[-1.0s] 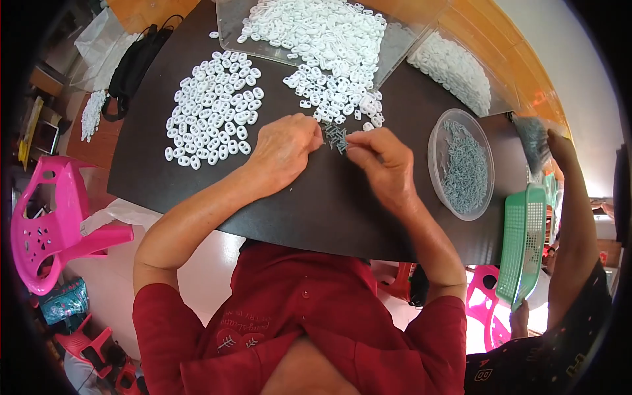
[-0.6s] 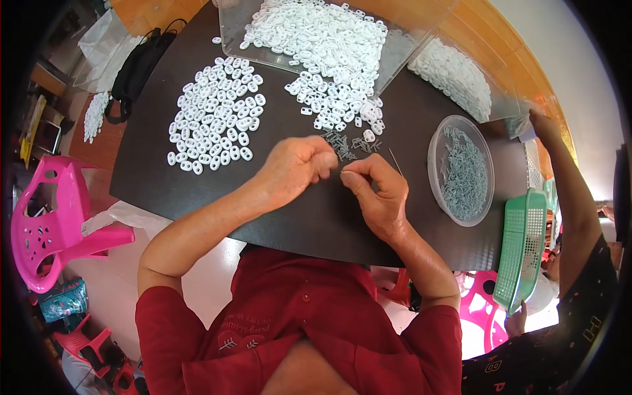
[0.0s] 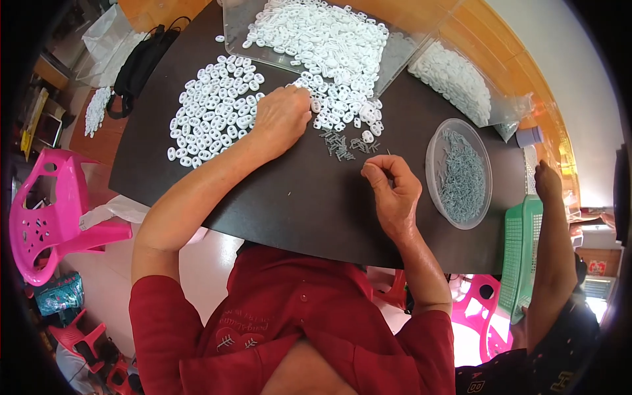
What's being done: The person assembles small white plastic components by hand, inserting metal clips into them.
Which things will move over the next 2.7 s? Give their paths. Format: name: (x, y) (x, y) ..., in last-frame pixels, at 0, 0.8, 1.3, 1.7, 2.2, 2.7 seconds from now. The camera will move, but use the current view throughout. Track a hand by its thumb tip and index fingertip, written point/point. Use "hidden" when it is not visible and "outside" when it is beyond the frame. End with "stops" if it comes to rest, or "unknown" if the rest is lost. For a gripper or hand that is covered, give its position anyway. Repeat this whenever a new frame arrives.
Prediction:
small gray metal clip: (336, 171) (330, 171) (330, 174) (327, 177) (321, 182) hidden
left hand: (304, 109)/(301, 110) (326, 173)/(327, 164) (323, 176)/(324, 170) (320, 181)/(321, 173) (316, 178)/(320, 174) (315, 180)/(319, 174)
right hand: (369, 167)/(371, 165) (337, 178)/(337, 168) (335, 179)/(341, 165) (332, 180)/(337, 168) (328, 182)/(329, 170) (325, 175)/(323, 172)

